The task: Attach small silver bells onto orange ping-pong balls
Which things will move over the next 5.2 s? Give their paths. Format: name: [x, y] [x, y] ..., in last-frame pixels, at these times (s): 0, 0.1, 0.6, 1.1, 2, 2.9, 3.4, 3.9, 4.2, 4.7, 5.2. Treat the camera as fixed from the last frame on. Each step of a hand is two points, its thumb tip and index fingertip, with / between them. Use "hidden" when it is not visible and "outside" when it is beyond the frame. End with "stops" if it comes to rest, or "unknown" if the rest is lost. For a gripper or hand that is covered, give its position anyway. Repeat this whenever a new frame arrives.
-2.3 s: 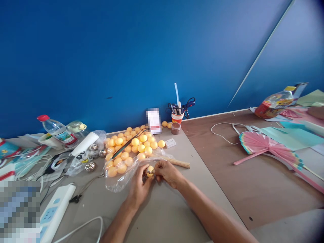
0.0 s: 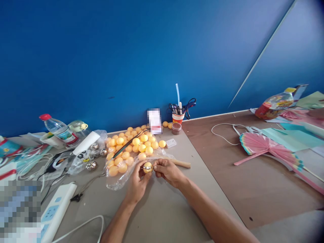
orange ping-pong ball with silver decorations: [148, 167] [148, 168] [149, 169] [149, 170] [142, 164] [146, 166] [147, 167] [148, 168] [148, 169] [143, 165] [143, 165]
left hand: [150, 171]/[147, 162] [151, 171]/[147, 163] [150, 171]/[148, 163] [150, 172]/[148, 164] [144, 166]/[140, 160] [148, 168]/[146, 162] [149, 169]/[147, 162] [150, 170]/[149, 163] [151, 172]/[149, 164] [147, 167]/[144, 161] [146, 167]/[142, 160]
right hand: [152, 168]/[156, 169] [153, 168]/[156, 169] [154, 171]/[156, 172] [152, 171]/[154, 170] [149, 181]/[146, 179] [155, 162]/[158, 163] [154, 167]/[156, 168] [152, 168]/[155, 169] [151, 170]/[156, 170] [154, 173]/[149, 171] [148, 179]/[147, 179]

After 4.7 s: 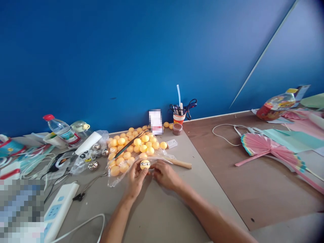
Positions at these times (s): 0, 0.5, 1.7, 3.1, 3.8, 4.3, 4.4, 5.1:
orange ping-pong ball with silver decorations: [145, 165] [144, 165] [135, 161] [145, 166] [148, 167] [150, 168] [150, 168] [145, 164]
left hand: [148, 167]/[145, 161] [147, 167]/[143, 160] [137, 162]/[132, 156] [149, 169]/[145, 161] [151, 171]/[148, 162] unknown
right hand: [155, 173]/[151, 171] [150, 179]/[149, 179] [150, 175]/[148, 179] [154, 169]/[155, 169] [153, 169]/[156, 169] [154, 170]/[156, 169] [154, 170]/[156, 169] [161, 161]/[162, 160]

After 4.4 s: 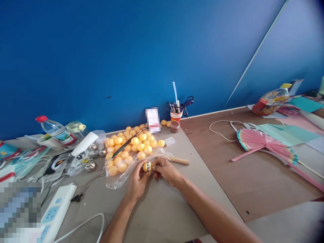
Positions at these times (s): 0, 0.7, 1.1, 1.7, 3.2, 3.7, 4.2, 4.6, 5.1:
right hand: [151, 168]/[153, 168] [158, 160]/[159, 159] [156, 162]/[156, 160] [155, 166]/[155, 164] [155, 168]/[154, 164] [152, 170]/[150, 164] [146, 171]/[143, 165] [146, 172]/[145, 165] unknown

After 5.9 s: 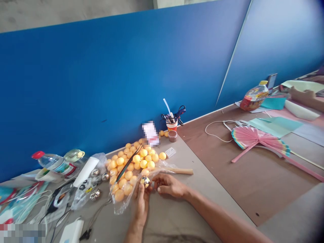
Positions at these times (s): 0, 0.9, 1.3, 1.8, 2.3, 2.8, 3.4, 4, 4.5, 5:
orange ping-pong ball with silver decorations: [145, 182] [150, 183] [144, 183] [141, 186] [141, 194] [141, 198] [145, 195] [142, 194] [145, 193] [146, 193]
left hand: [142, 183]/[145, 178] [150, 184]/[147, 175] [140, 181]/[144, 177] [134, 179]/[144, 177] [140, 185]/[142, 185] [144, 190]/[142, 186] [147, 184]/[146, 183] [144, 186]/[143, 180] [148, 188]/[149, 179] [150, 190]/[154, 186]
right hand: [157, 192]/[152, 184] [157, 190]/[152, 185] [158, 188]/[154, 181] [158, 185]/[155, 178] [154, 181]/[155, 178] [155, 185]/[149, 186] [150, 184]/[144, 184] [150, 182]/[150, 184] [151, 182]/[149, 183] [153, 180]/[149, 178]

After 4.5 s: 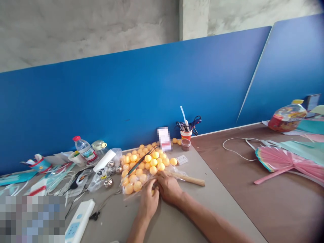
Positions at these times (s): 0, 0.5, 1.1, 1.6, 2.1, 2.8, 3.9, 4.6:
left hand: [155, 188]/[157, 179] [157, 189]/[161, 187] [159, 189]/[160, 183] [160, 190]/[161, 186] [159, 189]/[160, 184] [155, 187]/[155, 181] [158, 190]/[159, 193] [158, 189]/[159, 194]
right hand: [159, 184]/[157, 184] [162, 182]/[157, 179] [167, 173]/[162, 173] [166, 179]/[163, 181] [167, 179]/[162, 180] [166, 185]/[163, 187] [165, 179]/[162, 179] [166, 182]/[162, 178]

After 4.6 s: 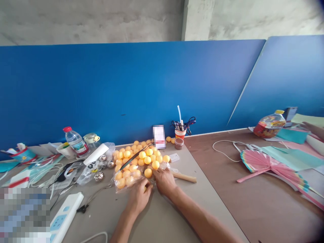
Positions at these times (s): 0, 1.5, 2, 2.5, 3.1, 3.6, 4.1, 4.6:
left hand: [149, 184]/[150, 189] [150, 184]/[150, 189] [150, 184]/[150, 189] [150, 185]/[151, 188] [149, 184]/[150, 187] [147, 179]/[146, 172] [135, 172]/[138, 170] [139, 174]/[140, 172]
right hand: [157, 178]/[153, 174] [156, 172]/[155, 172] [156, 173]/[156, 175] [158, 174]/[156, 175] [157, 175]/[154, 178] [157, 171]/[155, 172] [154, 195]/[150, 199] [151, 170]/[149, 172]

